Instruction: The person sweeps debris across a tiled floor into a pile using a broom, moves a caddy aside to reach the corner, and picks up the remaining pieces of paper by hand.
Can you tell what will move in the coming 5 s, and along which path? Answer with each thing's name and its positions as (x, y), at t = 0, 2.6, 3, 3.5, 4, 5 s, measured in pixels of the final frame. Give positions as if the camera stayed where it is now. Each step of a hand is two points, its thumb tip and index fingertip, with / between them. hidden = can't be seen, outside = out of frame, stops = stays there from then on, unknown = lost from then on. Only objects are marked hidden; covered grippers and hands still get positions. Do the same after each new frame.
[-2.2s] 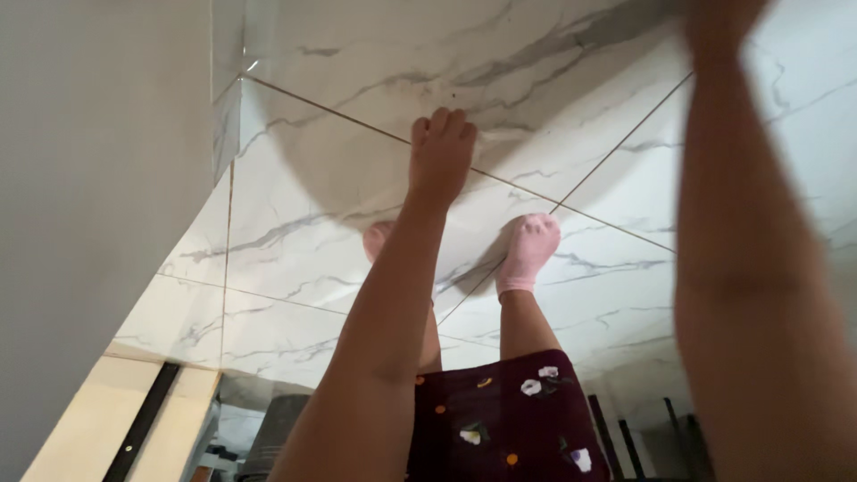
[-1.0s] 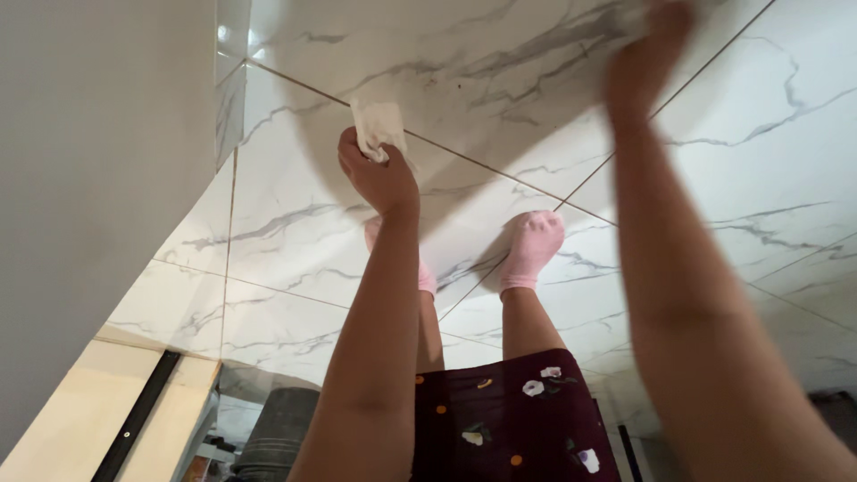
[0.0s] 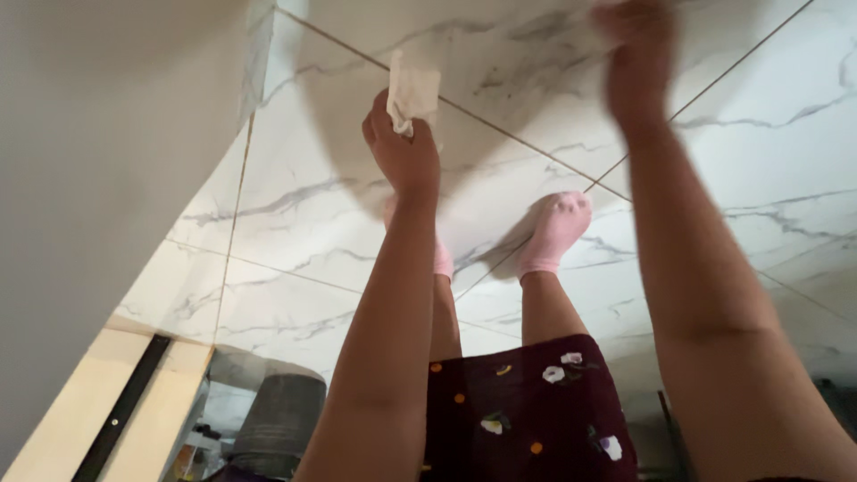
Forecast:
large white tissue: (414, 91) (409, 124) (423, 119) (423, 122) (426, 122) (485, 169)
small crumpled white tissue: hidden hidden (471, 97) (499, 124) hidden hidden
left hand: (414, 124)/(388, 89) (411, 148)/(382, 125) (427, 142)/(399, 120) (426, 139)/(396, 119) (428, 144)/(396, 125) (468, 164)/(469, 150)
right hand: (620, 57)/(593, 26) (444, 62)/(437, 54) (489, 122)/(469, 113) (511, 138)/(497, 132) (532, 48)/(535, 48) (488, 197)/(491, 161)

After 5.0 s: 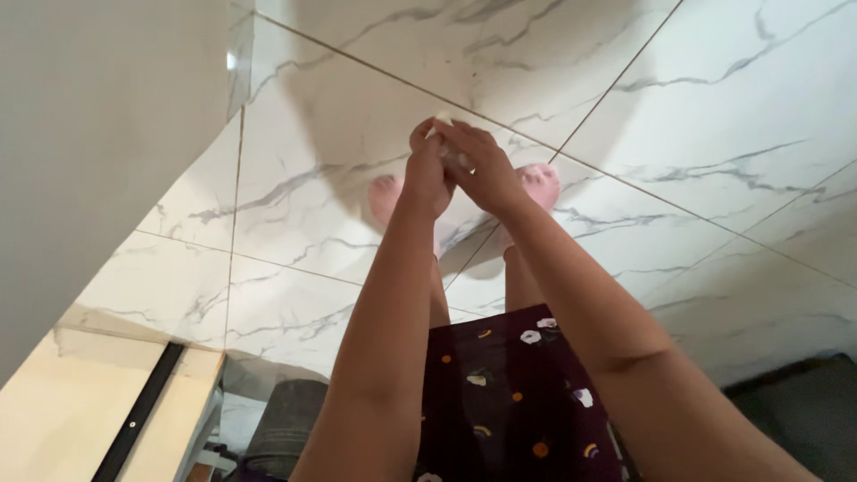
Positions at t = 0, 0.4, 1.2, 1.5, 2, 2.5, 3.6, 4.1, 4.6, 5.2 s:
large white tissue: (446, 139) (460, 112) (481, 74) hidden hidden hidden hidden hidden hidden outside
left hand: (434, 141)/(435, 129) (411, 130)/(423, 118) (391, 134)/(404, 125) (371, 134)/(387, 124) (374, 140)/(389, 128) (382, 123)/(398, 112) (367, 101)/(388, 92) (363, 98)/(386, 86) (354, 104)/(375, 90) (356, 113)/(388, 89)
right hand: (447, 160)/(444, 124) (548, 62)/(549, 38) (479, 69)/(497, 67) (453, 150)/(451, 135) (458, 111)/(438, 97) (501, 15)/(507, 2) unknown

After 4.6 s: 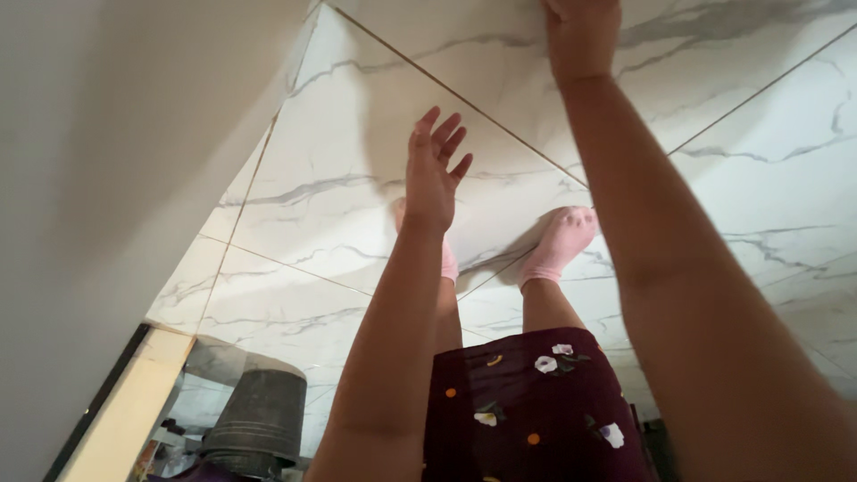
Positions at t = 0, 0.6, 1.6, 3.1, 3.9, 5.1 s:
large white tissue: hidden (572, 20) outside outside outside outside
left hand: (419, 127)/(436, 111) (431, 147)/(463, 121) outside outside outside outside

